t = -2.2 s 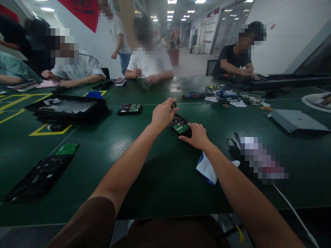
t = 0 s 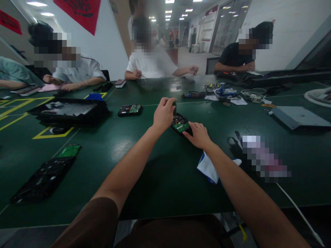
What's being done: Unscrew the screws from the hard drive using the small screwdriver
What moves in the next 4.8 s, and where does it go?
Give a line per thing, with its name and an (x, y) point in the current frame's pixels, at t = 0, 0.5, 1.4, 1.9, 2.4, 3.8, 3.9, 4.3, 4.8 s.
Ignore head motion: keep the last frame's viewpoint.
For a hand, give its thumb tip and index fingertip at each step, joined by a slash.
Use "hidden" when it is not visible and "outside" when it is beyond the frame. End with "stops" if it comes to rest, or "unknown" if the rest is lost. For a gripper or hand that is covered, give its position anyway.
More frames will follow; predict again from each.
small black and yellow screwdriver: (174, 105) (172, 106) (171, 106) (173, 105) (176, 106) (172, 105) (172, 105) (174, 106) (177, 114)
left hand: (173, 107)/(176, 100) (176, 108)/(175, 101) (176, 106)/(174, 101) (177, 108)/(173, 100) (176, 107)/(179, 100) (179, 107)/(174, 102) (179, 107)/(174, 103) (180, 105)/(182, 105) (181, 105)/(179, 109)

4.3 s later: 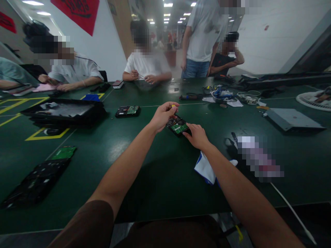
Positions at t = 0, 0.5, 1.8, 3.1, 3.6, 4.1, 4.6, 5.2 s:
small black and yellow screwdriver: (171, 107) (174, 115) (171, 112) stops
right hand: (184, 131)/(185, 123) (184, 131)/(185, 123) (184, 132)/(186, 122) (193, 126)/(192, 127) (196, 126)/(196, 126) (200, 125)/(199, 125) (199, 126)/(197, 126) (197, 124)/(196, 125)

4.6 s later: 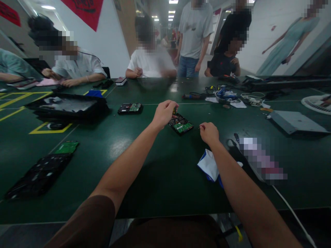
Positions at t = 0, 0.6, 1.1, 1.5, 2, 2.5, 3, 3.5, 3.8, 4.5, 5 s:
small black and yellow screwdriver: (175, 110) (175, 110) (174, 110) (174, 110) (171, 112) (170, 112) (167, 109) (171, 110) stops
left hand: (176, 103)/(179, 107) (175, 102)/(179, 107) (175, 103)/(178, 108) (175, 102)/(178, 107) (173, 102)/(174, 109) (174, 102)/(174, 110) (171, 97)/(171, 105) (174, 98)/(174, 107) stops
right hand: (201, 126)/(200, 126) (200, 124)/(198, 125) (180, 128)/(180, 128) (181, 127)/(180, 127) (189, 123)/(189, 119) (187, 127)/(186, 124) (183, 127)/(187, 121) (180, 134)/(176, 129) stops

